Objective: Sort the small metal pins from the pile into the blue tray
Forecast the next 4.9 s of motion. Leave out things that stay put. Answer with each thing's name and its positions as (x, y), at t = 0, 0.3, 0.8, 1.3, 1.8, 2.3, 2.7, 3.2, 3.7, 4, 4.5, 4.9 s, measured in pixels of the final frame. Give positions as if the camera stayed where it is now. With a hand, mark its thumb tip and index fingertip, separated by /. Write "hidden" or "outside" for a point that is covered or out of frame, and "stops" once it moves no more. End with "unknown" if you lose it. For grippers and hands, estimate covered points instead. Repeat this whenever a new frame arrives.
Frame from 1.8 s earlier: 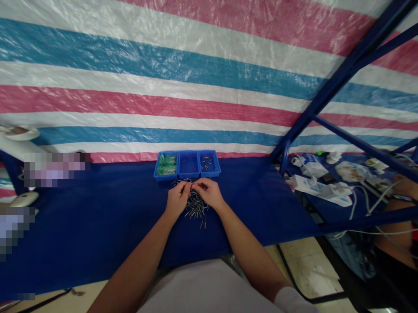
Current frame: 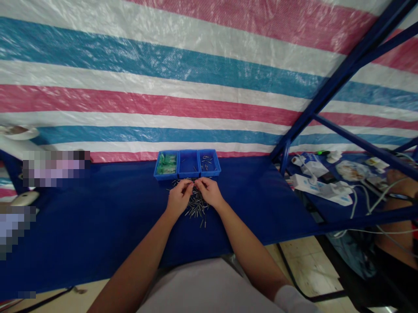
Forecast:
left hand: (192, 185)/(193, 184) (192, 185)/(193, 185) (189, 184)/(190, 192) (191, 184)/(191, 184) (188, 183)/(189, 187) (186, 182)/(188, 189) (189, 184)/(188, 182) (188, 184)/(188, 183) (187, 183)/(188, 187) (188, 183)/(188, 185) stops

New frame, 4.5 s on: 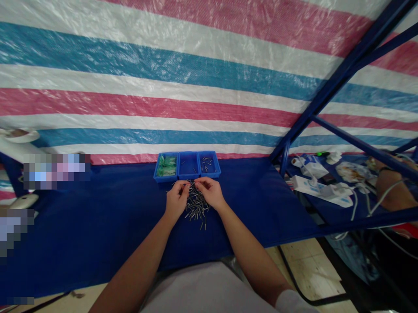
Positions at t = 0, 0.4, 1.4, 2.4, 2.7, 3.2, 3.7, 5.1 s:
left hand: (189, 185)/(190, 184) (188, 185)/(189, 185) (188, 185)/(189, 187) (189, 185)/(191, 185) (189, 185)/(189, 193) (191, 185)/(191, 184) (188, 185)/(189, 191) (190, 185)/(190, 185)

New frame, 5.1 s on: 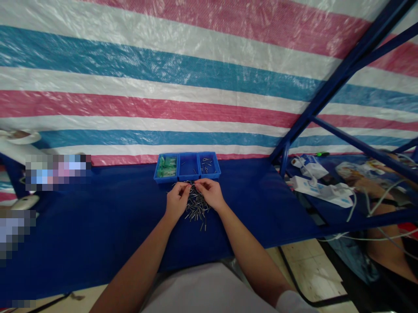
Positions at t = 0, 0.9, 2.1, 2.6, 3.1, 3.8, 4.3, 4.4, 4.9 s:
small metal pin: (193, 183) (191, 185) (206, 170) hidden hidden hidden hidden hidden hidden
small metal pin: hidden hidden hidden hidden (193, 194) (194, 182) stops
left hand: (190, 186)/(189, 186) (187, 185)/(186, 195) (182, 183)/(185, 194) (182, 184)/(185, 193) (183, 184)/(185, 193) (188, 185)/(190, 190) (193, 188)/(193, 187) stops
right hand: (196, 184)/(194, 183) (194, 186)/(192, 185) (205, 175)/(206, 168) (194, 193)/(190, 190) (193, 196)/(189, 190) (198, 185)/(194, 181) (194, 186)/(196, 180) (194, 186)/(196, 179) (195, 183)/(196, 180)

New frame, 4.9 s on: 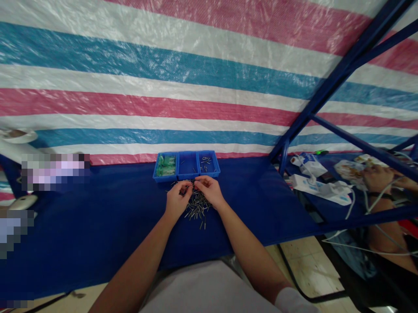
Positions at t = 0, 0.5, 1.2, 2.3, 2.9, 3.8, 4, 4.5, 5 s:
left hand: (191, 186)/(191, 184) (187, 185)/(186, 180) (187, 185)/(186, 179) (189, 185)/(187, 179) (189, 185)/(185, 178) (191, 186)/(185, 177) (190, 186)/(186, 179) stops

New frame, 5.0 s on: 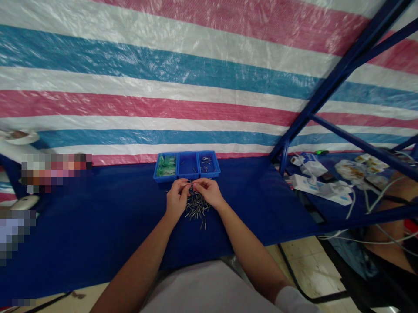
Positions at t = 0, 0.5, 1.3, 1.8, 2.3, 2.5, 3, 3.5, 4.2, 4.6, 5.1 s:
small metal pin: hidden hidden hidden hidden hidden hidden hidden (191, 191) (193, 184) stops
right hand: (193, 185)/(193, 183) (194, 184)/(194, 184) (193, 185)/(192, 185) (195, 182)/(194, 182) (197, 182)/(194, 180) (193, 190)/(190, 190) (195, 193)/(191, 192) (195, 194)/(191, 193) (194, 185)/(195, 185) (193, 185)/(195, 182) (195, 184)/(197, 180)

